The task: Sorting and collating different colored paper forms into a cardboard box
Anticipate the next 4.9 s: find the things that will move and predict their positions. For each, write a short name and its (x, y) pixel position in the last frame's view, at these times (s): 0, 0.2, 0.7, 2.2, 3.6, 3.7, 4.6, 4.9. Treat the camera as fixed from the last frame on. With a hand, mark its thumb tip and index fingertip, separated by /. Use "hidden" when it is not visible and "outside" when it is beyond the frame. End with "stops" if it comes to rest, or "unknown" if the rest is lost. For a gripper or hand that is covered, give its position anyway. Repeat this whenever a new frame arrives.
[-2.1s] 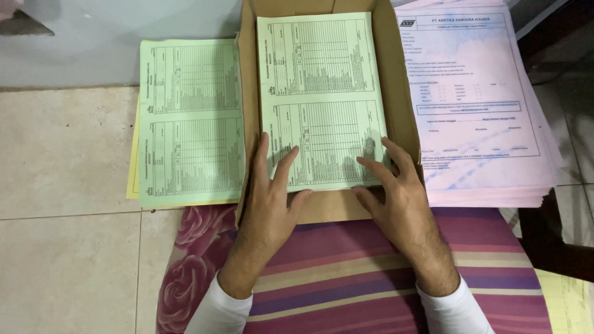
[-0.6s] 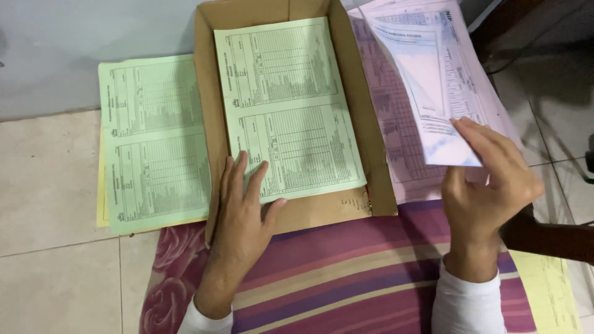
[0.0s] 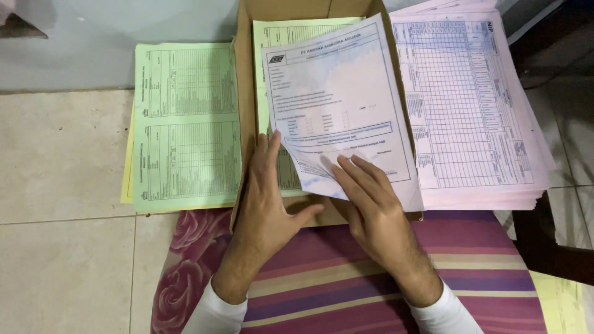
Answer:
pink form with company letterhead: (338, 111) (328, 120) (323, 117) (320, 104) (332, 97) stops
left hand: (324, 207)/(279, 136) (328, 214)/(294, 142) (318, 209)/(305, 157) (312, 196)/(290, 154) (243, 172)/(198, 138) (227, 183)/(200, 137) (208, 205)/(211, 138) (214, 206)/(220, 142)
right hand: (353, 193)/(334, 167) (325, 212)/(324, 171) (337, 209)/(342, 166) (347, 194)/(342, 166) (344, 204)/(346, 164) stops

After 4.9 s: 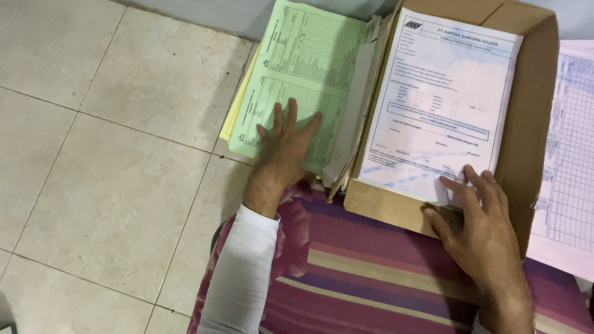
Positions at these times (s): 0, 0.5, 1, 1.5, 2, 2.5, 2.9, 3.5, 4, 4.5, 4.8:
green form with two tables: (299, 82) (299, 82) (296, 81) (296, 82) (310, 104) (441, 162) (508, 123) (465, 121) (470, 114) (477, 111) (524, 110)
left hand: (290, 171)/(319, 114) (305, 161)/(314, 160) (312, 162)/(309, 160) (320, 152)/(319, 148) (379, 148)/(383, 137) (492, 320)/(497, 304) (452, 225)/(467, 220) (408, 212)/(412, 182) (404, 205)/(398, 154) (396, 192)/(404, 158) (425, 195)/(431, 162)
right hand: (428, 214)/(445, 180) (428, 215)/(445, 179) (428, 215)/(445, 179) (428, 215)/(446, 179) (430, 209)/(447, 181) (443, 228)/(470, 215) (502, 238)/(529, 217) (507, 204)/(500, 185) (436, 229)/(483, 186) (448, 220)/(482, 185) (471, 210)/(503, 183)

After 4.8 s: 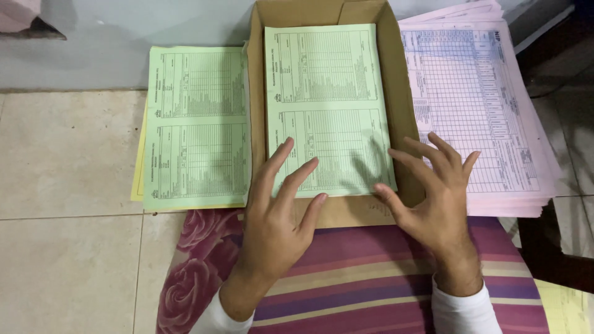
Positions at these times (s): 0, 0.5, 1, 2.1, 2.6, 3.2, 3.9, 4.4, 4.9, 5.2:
pink form with blue grid: (466, 109) (466, 109) (466, 109) (403, 99) (355, 114) (343, 108) stops
left hand: (323, 192)/(314, 162) (245, 170)/(229, 149) (240, 175)/(228, 150) (237, 147)/(229, 128) (354, 203)/(324, 151) (332, 197)/(318, 165) (327, 195)/(316, 172) (331, 197)/(314, 187) (327, 197)/(318, 184) (329, 193)/(319, 171)
right hand: (375, 188)/(391, 156) (440, 165)/(440, 141) (424, 188)/(439, 138) (430, 169)/(425, 154) (357, 201)/(349, 172) (364, 201)/(375, 158) (372, 196)/(384, 158) (372, 194)/(386, 157) (378, 195)/(382, 156) (383, 195)/(375, 162)

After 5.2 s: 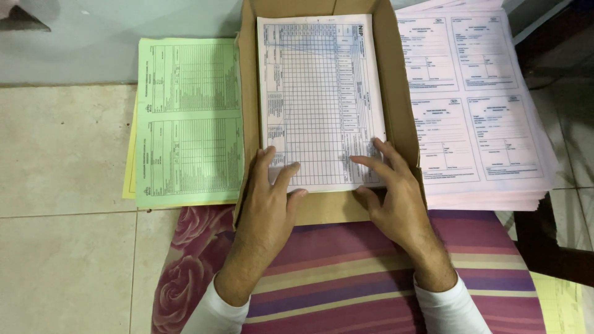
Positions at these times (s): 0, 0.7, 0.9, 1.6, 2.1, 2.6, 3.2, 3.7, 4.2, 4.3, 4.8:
green form with two tables: (190, 119) (190, 119) (190, 119) (190, 119) (190, 119) (184, 120) (172, 128) (172, 129) (93, 164) (93, 170) (236, 111)
left hand: (305, 190)/(295, 167) (316, 201)/(320, 174) (315, 192)/(315, 169) (228, 194)/(212, 142) (206, 206)/(213, 136) (217, 198)/(215, 137) (159, 180)/(185, 156) (185, 191)/(193, 192) (78, 181)/(81, 161) (87, 187)/(98, 176) (308, 312)/(283, 229)
right hand: (361, 191)/(351, 157) (350, 198)/(343, 166) (344, 200)/(345, 166) (342, 202)/(344, 166) (344, 202)/(346, 166) (344, 202)/(345, 167) (344, 202)/(344, 167) (344, 204)/(346, 167) (342, 206)/(344, 168) (339, 206)/(342, 169) (338, 203)/(355, 149)

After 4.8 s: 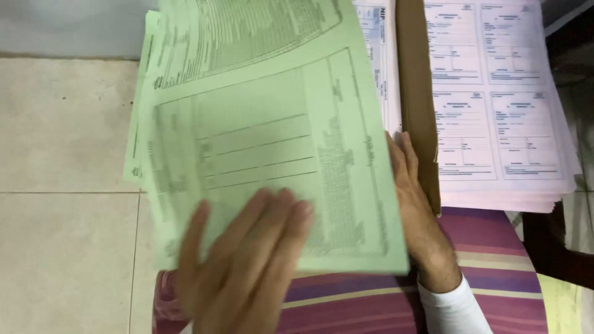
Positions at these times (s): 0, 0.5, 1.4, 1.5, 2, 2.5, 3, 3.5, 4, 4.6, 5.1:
green form with two tables: (265, 83) (338, 97) (347, 85) (347, 85) (346, 84) (346, 85) (346, 85) (352, 87) (351, 87) stops
left hand: (327, 302)/(302, 214) (346, 188)/(364, 167) (332, 178)/(308, 137) (331, 180)/(304, 138) (329, 181)/(297, 143) (328, 181)/(301, 141) (334, 183)/(305, 138) (329, 120)/(288, 68) (316, 49)/(278, 41) (290, 60)/(268, 47) (294, 69)/(279, 59)
right hand: (355, 192)/(377, 137) (390, 165)/(397, 156) (379, 185)/(399, 157) (377, 193)/(398, 154) (382, 185)/(398, 148) (383, 183)/(398, 149) (384, 180)/(399, 150) (406, 113)/(422, 69) (375, 103)/(411, 51) (392, 77)/(397, 86) (396, 50)/(404, 84)

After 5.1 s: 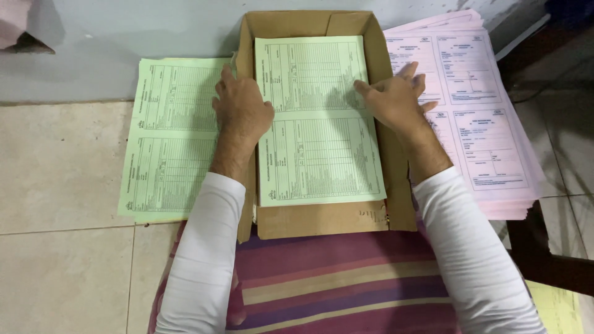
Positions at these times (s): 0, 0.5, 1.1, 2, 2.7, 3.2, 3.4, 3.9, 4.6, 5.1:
left hand: (267, 104)/(252, 96) (270, 99)/(256, 98) (304, 111)/(292, 79) (337, 213)/(321, 186) (338, 212)/(325, 173) (327, 206)/(312, 183) (328, 205)/(302, 173) (324, 206)/(293, 170) (314, 202)/(287, 170) (316, 190)/(290, 159)
right hand: (356, 83)/(367, 111) (359, 84)/(360, 97) (358, 92)/(371, 60) (287, 133)/(287, 109) (286, 100)/(301, 70) (314, 150)/(328, 115) (335, 168)/(351, 131) (336, 185)/(344, 157) (444, 183)/(454, 172) (408, 167)/(416, 164)

